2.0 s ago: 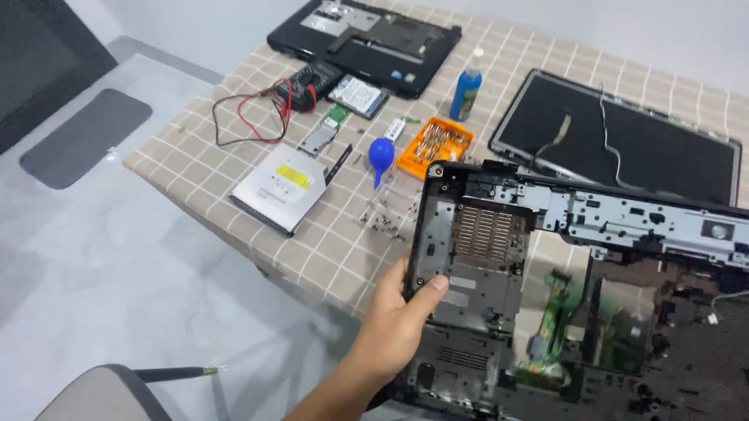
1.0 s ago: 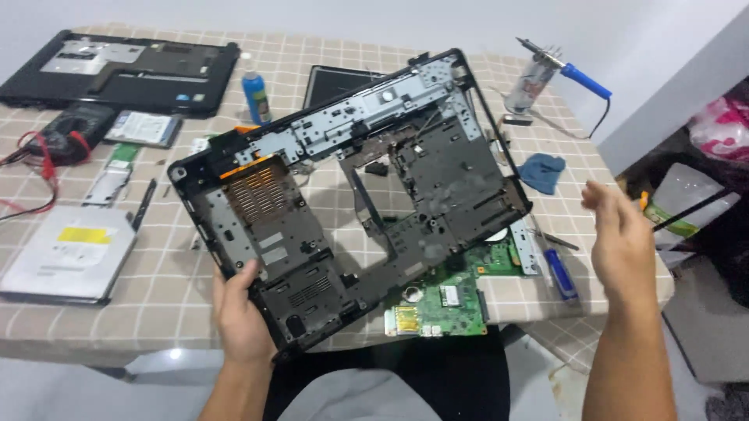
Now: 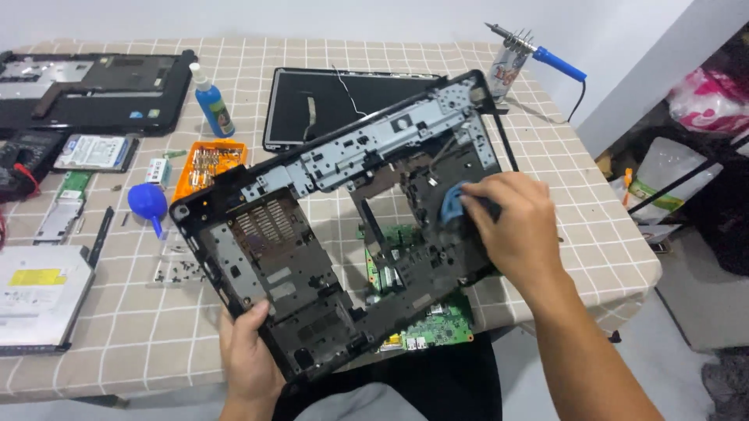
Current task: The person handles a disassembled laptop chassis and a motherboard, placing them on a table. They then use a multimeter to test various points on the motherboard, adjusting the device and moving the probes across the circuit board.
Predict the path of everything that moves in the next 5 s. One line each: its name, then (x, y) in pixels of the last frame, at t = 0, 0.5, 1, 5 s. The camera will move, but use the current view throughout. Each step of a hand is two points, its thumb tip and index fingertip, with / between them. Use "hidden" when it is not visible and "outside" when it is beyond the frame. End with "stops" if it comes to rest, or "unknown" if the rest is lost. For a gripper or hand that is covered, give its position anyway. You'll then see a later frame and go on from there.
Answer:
black laptop bottom chassis: (349, 232) (338, 236) (240, 209) (102, 86)
blue cleaning cloth: (456, 203) (429, 218) (569, 195) (566, 204)
left hand: (260, 306)/(245, 273) (243, 323)/(230, 298) (154, 320)/(162, 298) (181, 147)/(178, 124)
right hand: (463, 201)/(466, 192) (445, 222)/(447, 212) (586, 193)/(590, 185) (510, 283)/(532, 273)

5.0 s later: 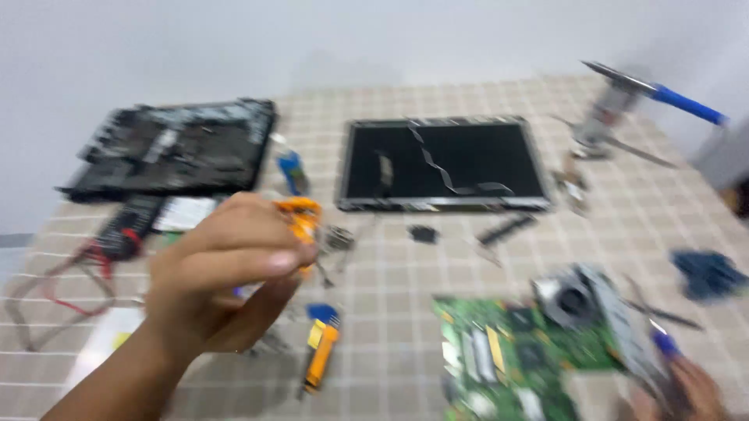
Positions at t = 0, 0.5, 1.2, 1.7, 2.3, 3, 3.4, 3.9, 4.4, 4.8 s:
green laptop motherboard: (515, 357) (515, 357) (513, 367) (480, 356) (432, 359) (428, 366) (425, 369) (423, 365) stops
laptop cooling fan: (568, 301) (568, 301) (568, 301) (543, 295) (497, 290) (497, 293) (520, 252) (555, 240) (574, 226) (581, 246)
silver metal hinge bracket: (620, 322) (620, 322) (620, 322) (589, 318) (540, 306) (556, 351) (548, 321) (545, 321) (541, 314) (543, 312)
left hand: (286, 278)/(286, 260) (432, 417)/(418, 380) outside/(472, 371) (420, 359)/(416, 324) (390, 353)/(369, 312) (395, 352)/(379, 316) (388, 360)/(371, 317) (382, 364)/(366, 319) stops
right hand: (643, 384)/(674, 372) (689, 406)/(702, 384) (613, 363)/(627, 337) (583, 365)/(613, 337) (530, 351)/(554, 307) (504, 327)/(478, 251) (528, 287)/(523, 222) (591, 236)/(544, 205) (587, 229)/(586, 187) (574, 268)/(571, 209)

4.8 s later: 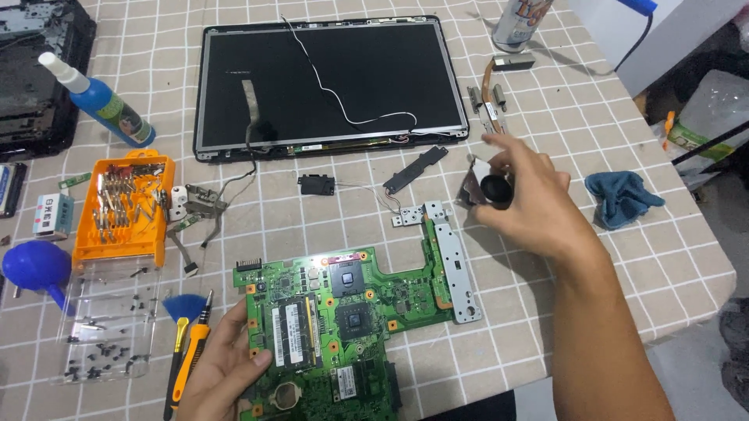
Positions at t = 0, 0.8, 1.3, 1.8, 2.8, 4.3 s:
silver metal hinge bracket: (453, 261) (454, 270) (454, 265) (458, 263) (458, 240) (547, 180)
right hand: (481, 214)/(481, 141) (420, 233)/(424, 194) (423, 226)/(428, 204) (435, 212)/(435, 200) (455, 180)/(452, 170) (572, 144)/(586, 116)

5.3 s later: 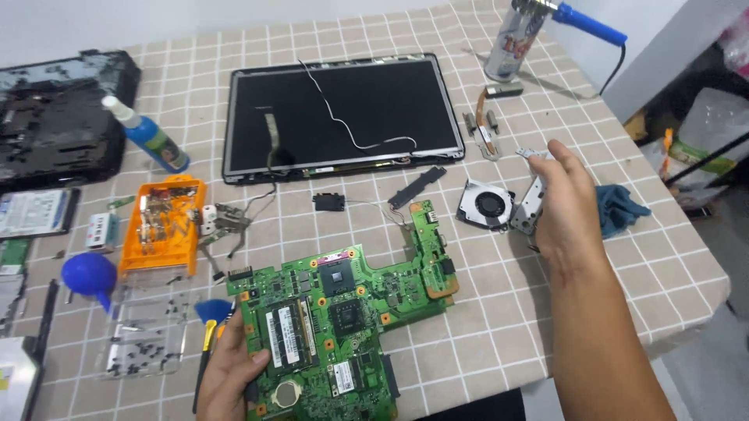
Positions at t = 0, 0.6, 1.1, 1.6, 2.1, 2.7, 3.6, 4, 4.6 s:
green laptop motherboard: (328, 324) (304, 311) (334, 339) (404, 373) (418, 376) outside outside (341, 399) (356, 370)
left hand: (268, 356)/(247, 302) (237, 358)/(212, 308) (279, 397)/(224, 341) outside/(305, 372) outside/(330, 396) outside/(360, 420) outside/(305, 415) outside/(284, 405) (267, 403)/(286, 358)
right hand: (534, 159)/(549, 142) (492, 225)/(506, 165) outside/(417, 365) outside/(450, 401) outside/(467, 418) outside outside outside outside/(427, 404)

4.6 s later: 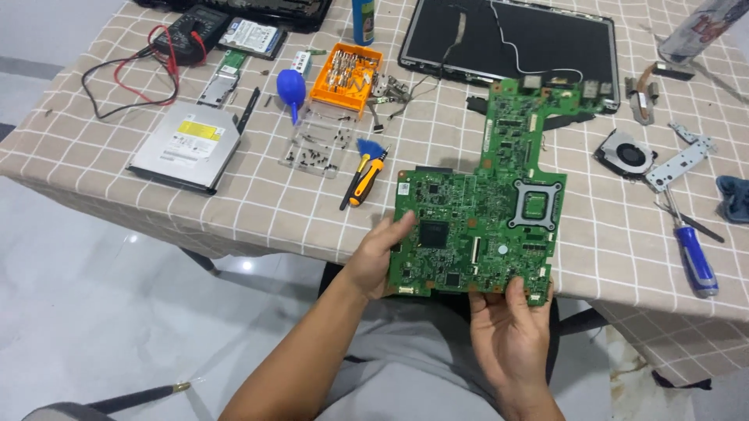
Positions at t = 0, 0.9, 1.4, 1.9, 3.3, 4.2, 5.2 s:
left hand: (408, 215)/(405, 212) (433, 239)/(422, 217) (431, 247)/(422, 219) (434, 249)/(424, 216) (401, 200)/(428, 207) (402, 205)/(431, 224) (400, 206)/(440, 209)
right hand: (515, 280)/(533, 268) (514, 280)/(531, 254) (513, 281)/(532, 250) (513, 280)/(528, 252) (403, 289)/(426, 320) (406, 297)/(429, 327) (417, 294)/(439, 324)

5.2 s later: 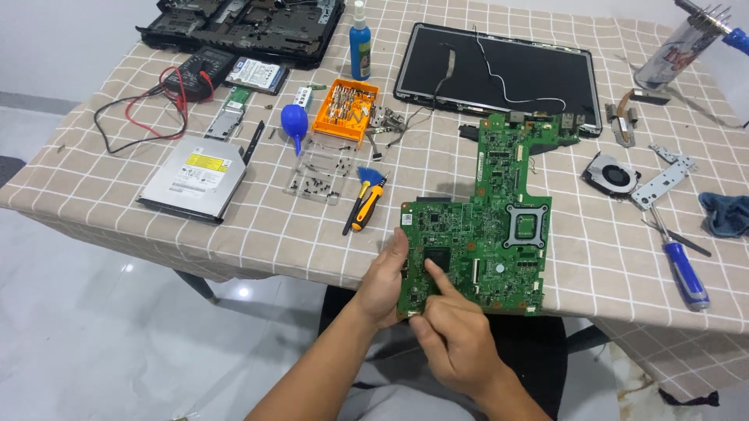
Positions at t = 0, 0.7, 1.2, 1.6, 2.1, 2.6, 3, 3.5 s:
green laptop motherboard: (480, 243) (480, 243) (476, 243) (485, 243) (506, 235) (465, 239) (469, 229) (483, 209)
left hand: (399, 229)/(437, 231) (396, 229)/(428, 229) (386, 228)/(379, 234) (411, 221)/(400, 214) (452, 212)/(436, 190) (411, 238)/(395, 194) (418, 220)/(407, 186) (442, 193)/(426, 169)
right hand: (418, 313)/(440, 342) (419, 313)/(441, 341) (594, 261)/(612, 235) (545, 272)/(534, 260) (566, 264)/(555, 264) (524, 260)/(510, 256) (529, 256)/(520, 240) (530, 272)/(550, 231)

